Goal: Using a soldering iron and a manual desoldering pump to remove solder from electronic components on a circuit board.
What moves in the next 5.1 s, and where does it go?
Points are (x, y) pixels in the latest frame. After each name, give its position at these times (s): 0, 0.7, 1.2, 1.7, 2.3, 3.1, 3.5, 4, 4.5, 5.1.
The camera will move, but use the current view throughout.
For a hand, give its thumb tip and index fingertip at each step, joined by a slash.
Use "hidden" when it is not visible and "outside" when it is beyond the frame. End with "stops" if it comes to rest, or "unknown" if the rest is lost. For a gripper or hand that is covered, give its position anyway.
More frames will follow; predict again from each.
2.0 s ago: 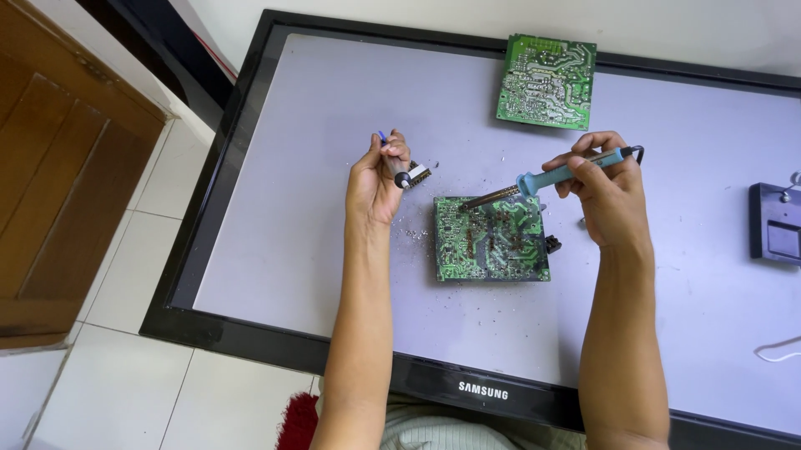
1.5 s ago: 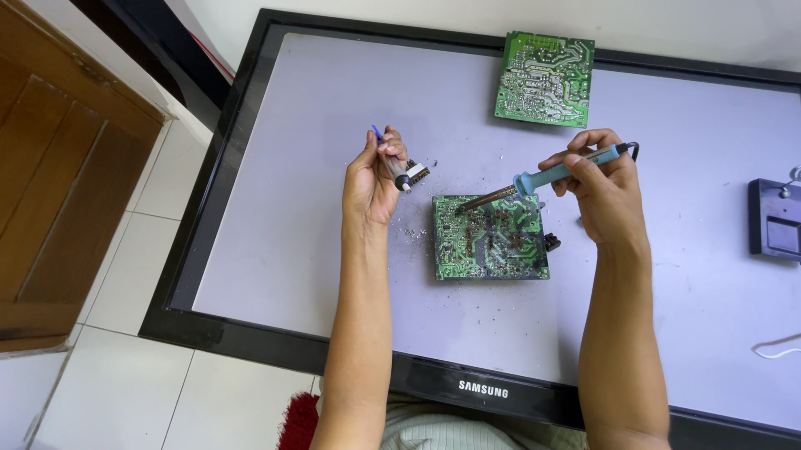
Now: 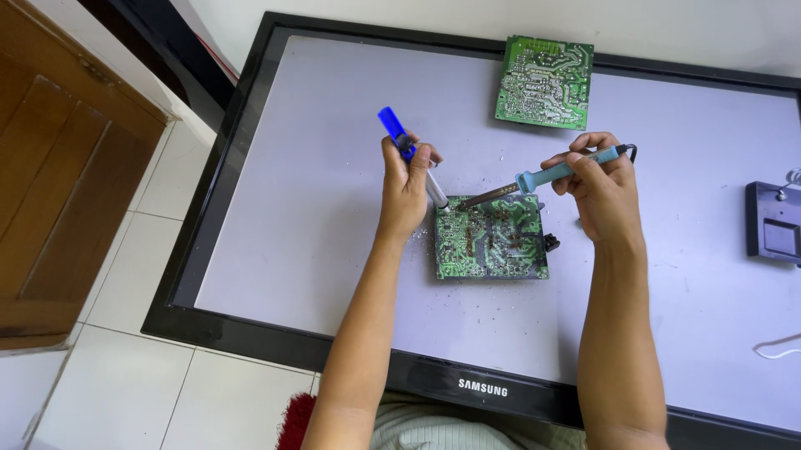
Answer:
light blue soldering iron: (541, 177) (543, 206) (549, 216) (556, 219) (554, 213) stops
blue and silver desoldering pump: (414, 160) (411, 172) (421, 179) (430, 180) (431, 184) (442, 205) (441, 197) (420, 179) (429, 177) (431, 178)
left hand: (424, 145)/(419, 142) (422, 164)/(414, 156) (434, 173)/(424, 162) (446, 176)/(436, 167) (446, 177)/(444, 172) (438, 190)/(454, 210) (437, 185)/(457, 193) (432, 173)/(423, 164) (442, 171)/(435, 163) (444, 172)/(437, 163)
right hand: (570, 157)/(576, 146) (576, 198)/(581, 189) (581, 210)/(593, 202) (592, 210)/(604, 204) (583, 206)/(596, 200) stops

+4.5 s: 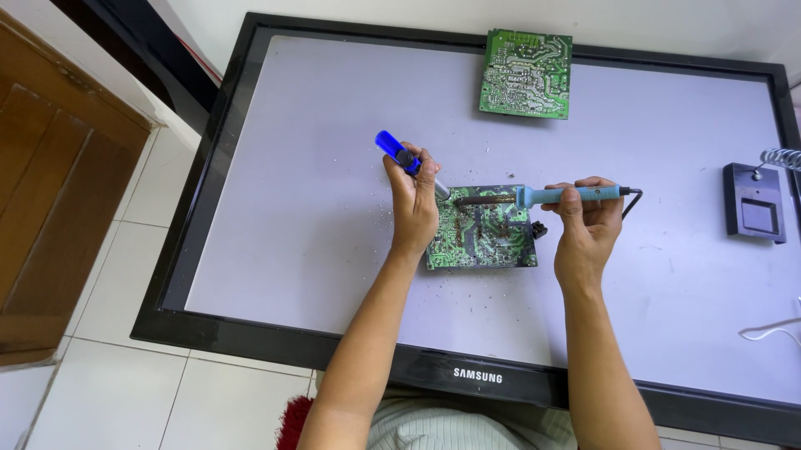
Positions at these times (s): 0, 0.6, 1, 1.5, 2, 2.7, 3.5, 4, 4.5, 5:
blue and silver desoldering pump: (416, 167) (418, 168) (418, 168) (419, 169) (419, 170) (440, 177) (412, 192) (432, 186) (391, 191) (408, 206)
left hand: (428, 161)/(421, 153) (430, 162)/(423, 154) (431, 164)/(424, 155) (432, 164)/(425, 155) (432, 163)/(425, 156) (452, 171)/(453, 168) (377, 171)/(416, 200) (433, 178)/(449, 187) (412, 174)/(403, 168) (426, 201)/(423, 192)

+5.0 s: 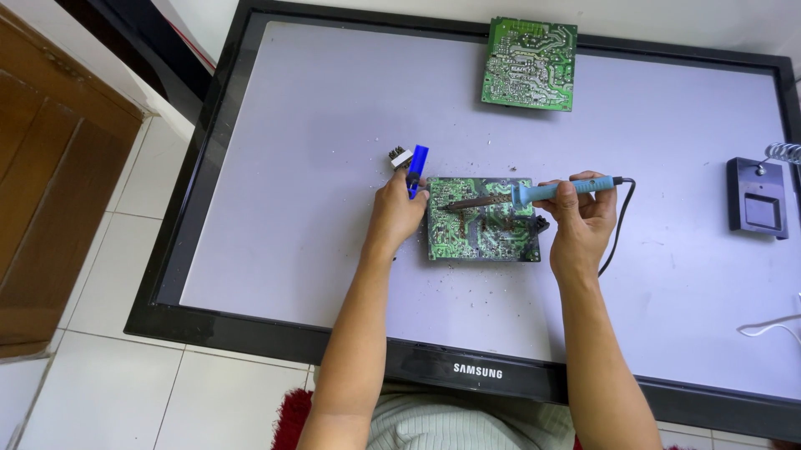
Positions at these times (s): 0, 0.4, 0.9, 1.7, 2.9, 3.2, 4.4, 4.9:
blue and silver desoldering pump: (408, 200) (396, 178) (382, 159) (409, 162) (411, 169) (413, 186) (416, 168) (430, 171)
left hand: (426, 195)/(423, 185) (413, 154)/(407, 152) (389, 149)/(381, 135) (422, 154)/(412, 138) (414, 154)/(428, 158) (379, 161)/(420, 190) (431, 161)/(426, 155) (445, 165)/(443, 159)

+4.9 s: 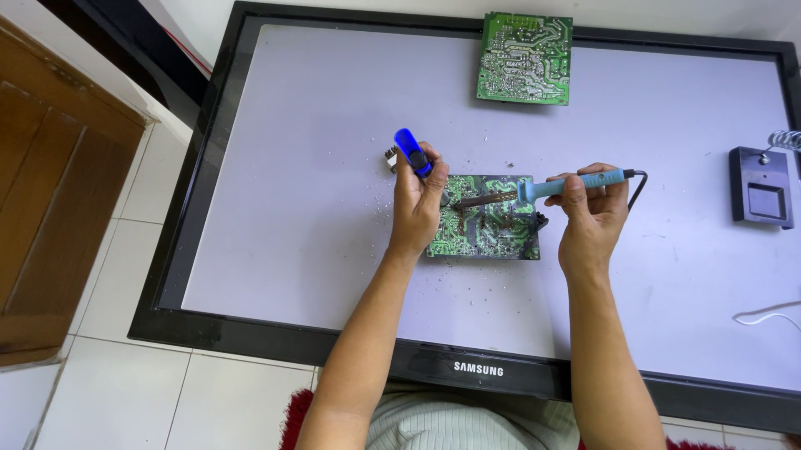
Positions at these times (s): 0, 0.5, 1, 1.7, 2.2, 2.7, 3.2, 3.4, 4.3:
blue and silver desoldering pump: (423, 170) (426, 171) (416, 188) (410, 178) (400, 167) (406, 167) (409, 168) (410, 169) (419, 169)
left hand: (438, 163)/(436, 158) (446, 168)/(444, 167) (400, 168)/(427, 203) (407, 167)/(426, 170) (412, 159)/(406, 148) (421, 161)/(414, 149) (426, 163)/(420, 151) (427, 163)/(420, 151) (437, 166)/(432, 155)

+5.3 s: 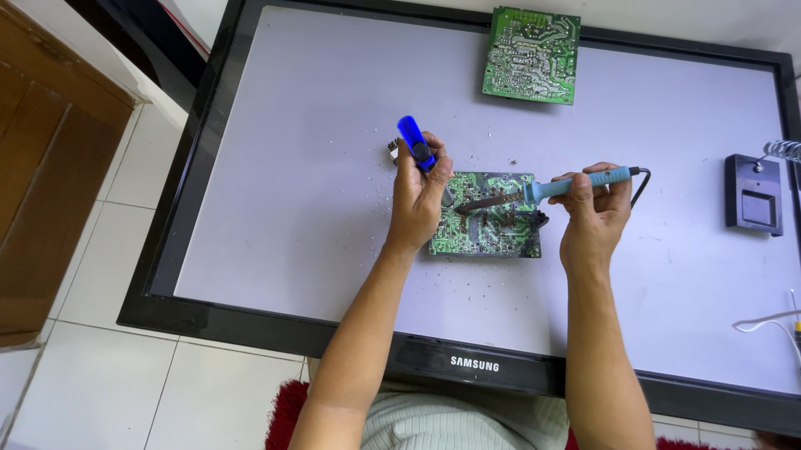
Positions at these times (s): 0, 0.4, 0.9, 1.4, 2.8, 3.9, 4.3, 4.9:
blue and silver desoldering pump: (425, 161) (427, 162) (432, 162) (451, 170) (413, 157) (433, 161) (451, 171) (405, 173)
left hand: (446, 159)/(441, 148) (445, 157)/(440, 148) (451, 159)/(447, 151) (470, 170)/(468, 162) (411, 145)/(428, 147) (451, 156)/(448, 147) (473, 169)/(472, 166) (380, 143)/(415, 178)

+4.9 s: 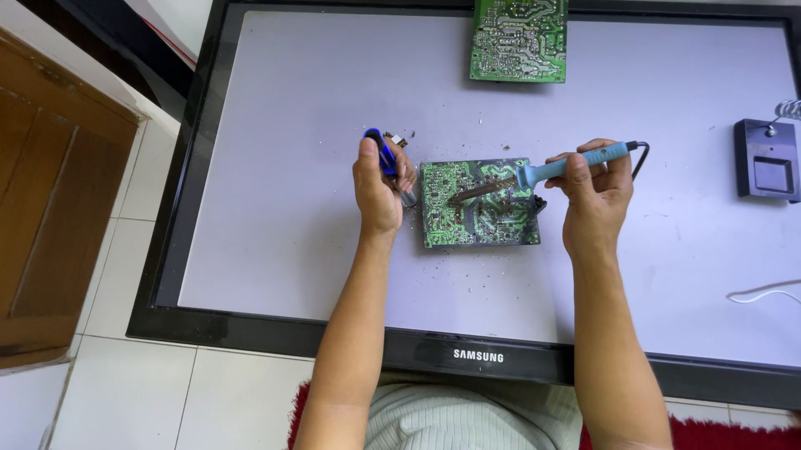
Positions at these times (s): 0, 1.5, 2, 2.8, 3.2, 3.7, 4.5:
blue and silver desoldering pump: (392, 169) (404, 152) (440, 166) (389, 167) (404, 156) (389, 153) (437, 164)
left hand: (363, 140)/(403, 172) (418, 143)/(411, 126) (456, 165)/(455, 156) (362, 147)/(402, 166) (405, 142)/(425, 145) (407, 144)/(391, 124) (457, 161)/(456, 152)

